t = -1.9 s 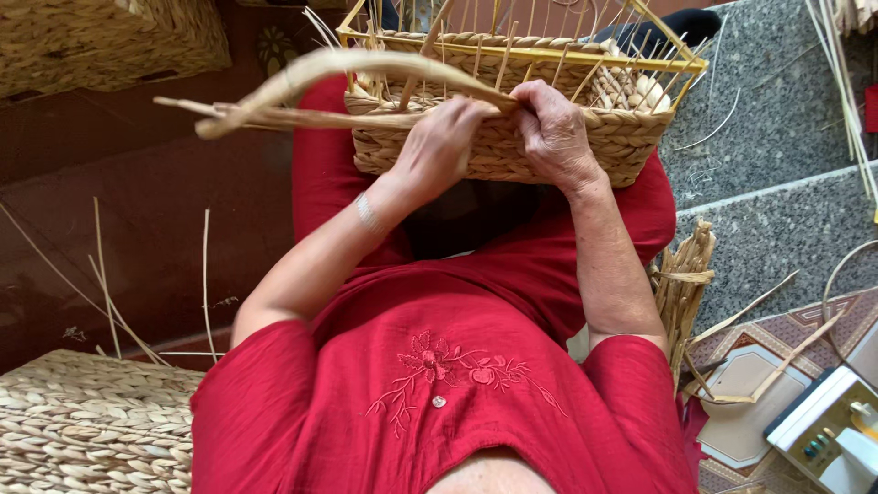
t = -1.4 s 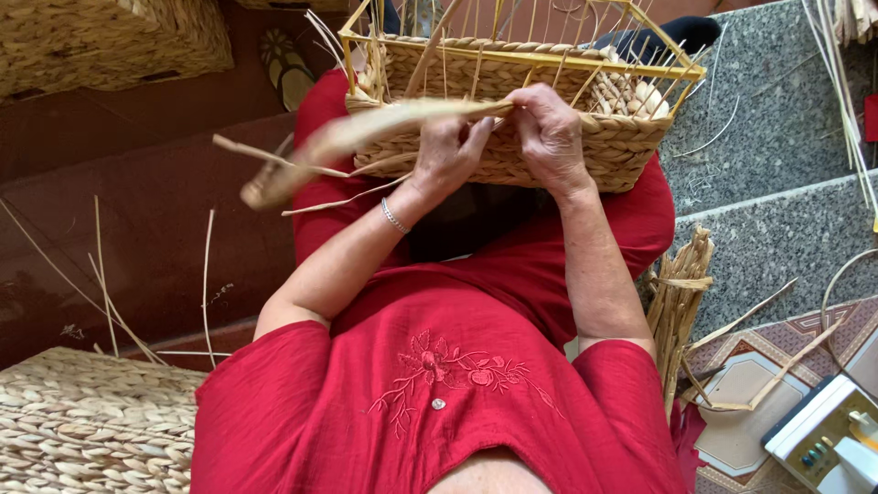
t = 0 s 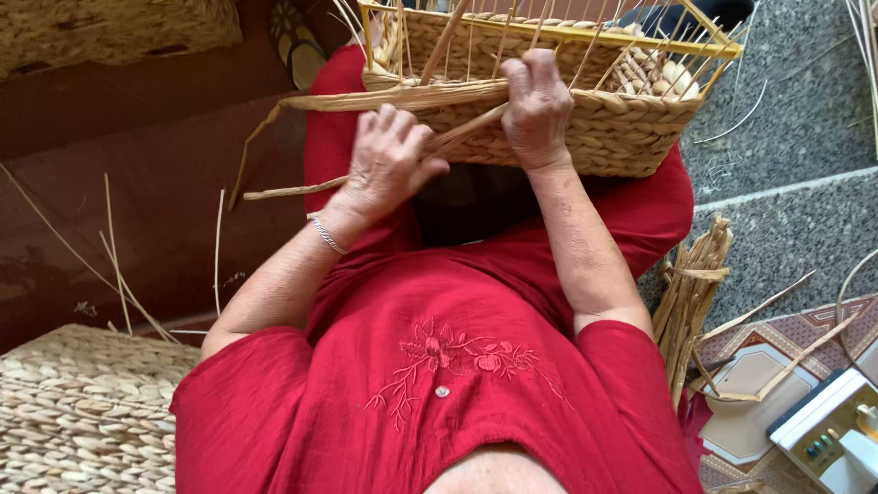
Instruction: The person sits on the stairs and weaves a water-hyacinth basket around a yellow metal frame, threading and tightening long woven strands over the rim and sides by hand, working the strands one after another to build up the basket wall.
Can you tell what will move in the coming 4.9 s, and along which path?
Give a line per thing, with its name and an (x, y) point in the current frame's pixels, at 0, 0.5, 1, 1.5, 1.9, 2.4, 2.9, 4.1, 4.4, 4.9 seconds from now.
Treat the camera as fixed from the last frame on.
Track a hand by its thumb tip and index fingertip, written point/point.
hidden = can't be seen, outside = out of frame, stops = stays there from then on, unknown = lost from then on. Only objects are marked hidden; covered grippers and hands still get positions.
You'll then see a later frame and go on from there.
woven basket with yellow metal frame: (542, 89) (536, 88) (538, 87) (538, 87) (537, 87) (535, 89) (520, 92) (542, 92) stops
long thick water-hyacinth strand: (370, 99) (308, 112) (356, 106) (340, 134) (328, 145) (315, 137) (322, 148) (425, 40) (370, 59) (330, 97)
pair of thin water-hyacinth strands: (343, 180) (308, 109) (361, 49) (373, 66) (333, 67) (397, 112) (347, 92) (351, 137) (360, 172) (409, 161)
short brown water-hyacinth strand: (443, 41) (446, 36) (457, 15) (467, 20) (457, 30) (448, 48) (437, 36) (462, 22) (456, 36) (454, 49)
left hand: (446, 155)/(430, 127) (410, 76)/(404, 70) (479, 131)/(496, 107) (497, 86)/(501, 83) (425, 85)/(430, 46) (400, 102)/(391, 99) (407, 149)/(403, 133) (474, 70)/(475, 74) (460, 123)/(473, 92) (410, 118)/(413, 113)
right hand: (507, 41)/(502, 33) (488, 87)/(486, 72) (500, 72)/(501, 67) (494, 69)/(493, 61) (484, 88)/(486, 83) (481, 53)/(493, 57) (460, 54)/(450, 45) (489, 79)/(480, 67) (471, 73)/(468, 67) (473, 64)/(481, 70)

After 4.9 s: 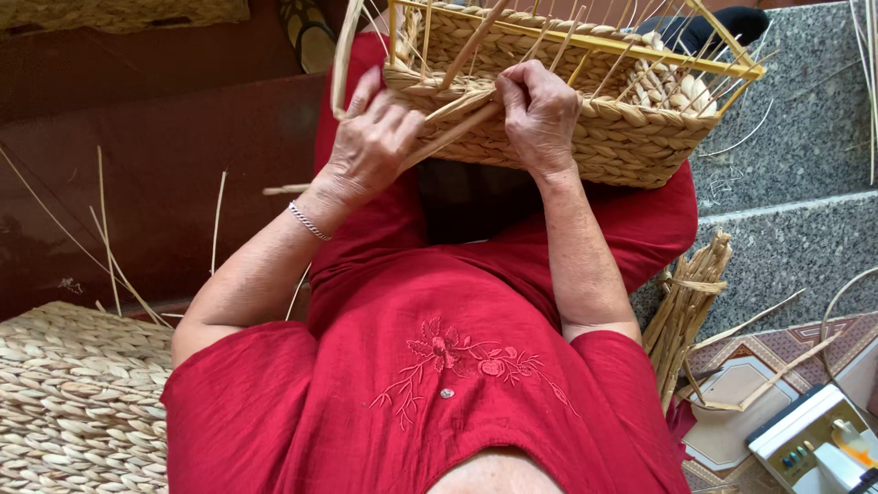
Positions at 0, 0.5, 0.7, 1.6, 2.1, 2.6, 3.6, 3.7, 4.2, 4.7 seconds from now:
long thick water-hyacinth strand: (343, 82) (332, 99) (339, 98) (356, 98) (340, 117) (309, 93) (322, 114) (305, 85) (369, 97) (396, 46)
pair of thin water-hyacinth strands: (418, 154) (400, 156) (404, 150) (465, 33) (405, 45) (395, 74) (374, 84) (382, 91) (381, 100) (365, 137)
short brown water-hyacinth strand: (473, 44) (474, 41) (476, 40) (498, 9) (490, 23) (487, 29) (492, 25) (486, 35) (471, 13) (460, 0)
left hand: (423, 110)/(427, 106) (321, 100)/(293, 95) (339, 103)/(335, 79) (476, 86)/(482, 68) (481, 120)/(481, 113) (398, 64)/(406, 34) (414, 105)/(415, 91) (414, 99)/(412, 81) (469, 52)/(460, 14) (440, 60)/(446, 51)
right hand: (491, 61)/(499, 67) (486, 47)/(509, 20) (483, 37)/(494, 26) (487, 80)/(483, 69) (474, 71)/(469, 58) (466, 81)/(468, 74) (460, 80)/(451, 59) (461, 93)/(454, 71) (467, 92)/(459, 77) (462, 58)/(459, 46)

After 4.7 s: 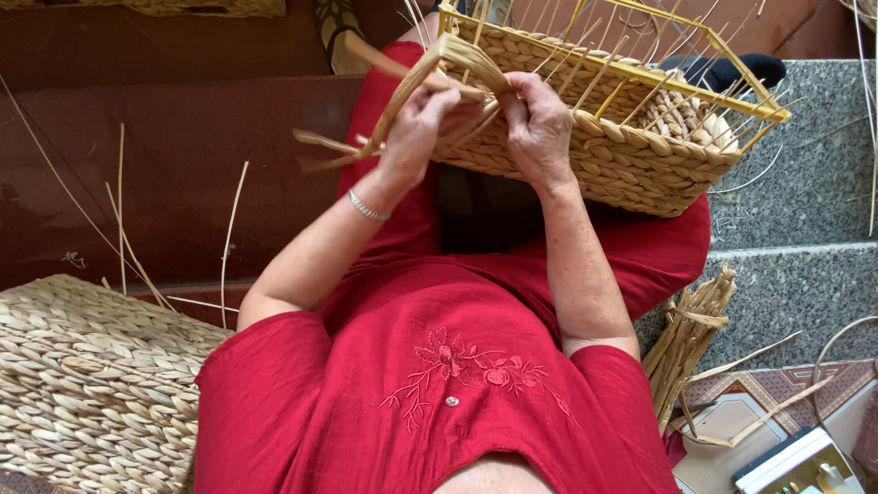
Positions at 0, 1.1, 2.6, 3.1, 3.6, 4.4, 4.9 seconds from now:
long thick water-hyacinth strand: (432, 58) (424, 97) (348, 131) (341, 167) (414, 142) stops
pair of thin water-hyacinth strands: (391, 141) (437, 166) (457, 38) (425, 38) (403, 65) stops
short brown water-hyacinth strand: (499, 21) (533, 33) (554, 26) (551, 26) (554, 40) (468, 56) (445, 68)
left hand: (473, 75)/(480, 67) (437, 78)/(416, 85) (488, 53)/(484, 46) (485, 105)/(489, 91) (465, 69)/(461, 60) (470, 65)/(463, 38) (474, 66)/(471, 32)
right hand: (494, 75)/(493, 64) (473, 61)/(485, 68) (482, 76)/(477, 62) (464, 62)/(465, 53) (512, 60)/(517, 42) (484, 61)/(479, 44) (476, 70)/(474, 52)

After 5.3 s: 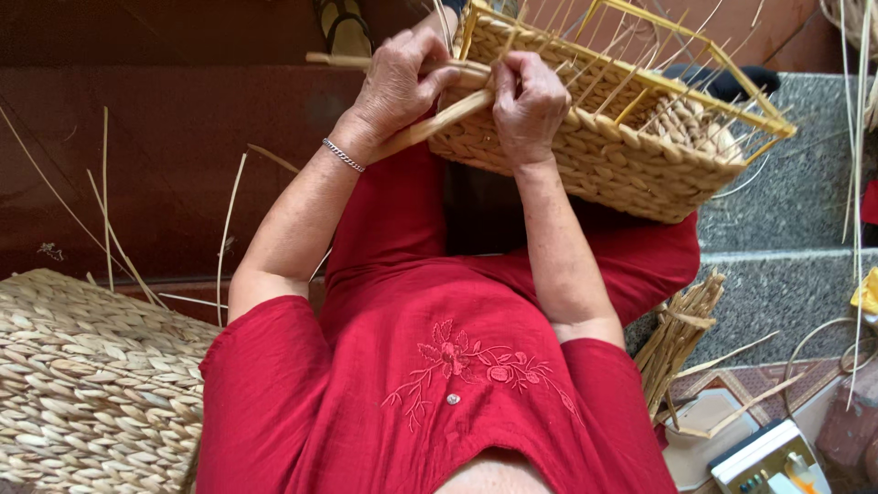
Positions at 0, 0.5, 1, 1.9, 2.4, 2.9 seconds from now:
long thick water-hyacinth strand: (412, 136) (443, 103) (441, 99) (441, 99) (327, 55) outside
pair of thin water-hyacinth strands: (412, 67) (396, 79) (401, 76) (403, 70) (412, 79) (425, 128)
short brown water-hyacinth strand: (460, 73) (446, 81) (436, 78) (437, 77) (434, 100) (432, 122)
left hand: (477, 62)/(460, 45) (445, 106)/(457, 65) (448, 96)/(459, 67) (443, 92)/(454, 65) (447, 49)/(447, 25) (483, 56)/(501, 24)
right hand: (486, 31)/(499, 30) (463, 48)/(468, 28) (529, 53)/(532, 45) (479, 79)/(470, 50) (471, 63)/(473, 44) (469, 28)/(478, 3)

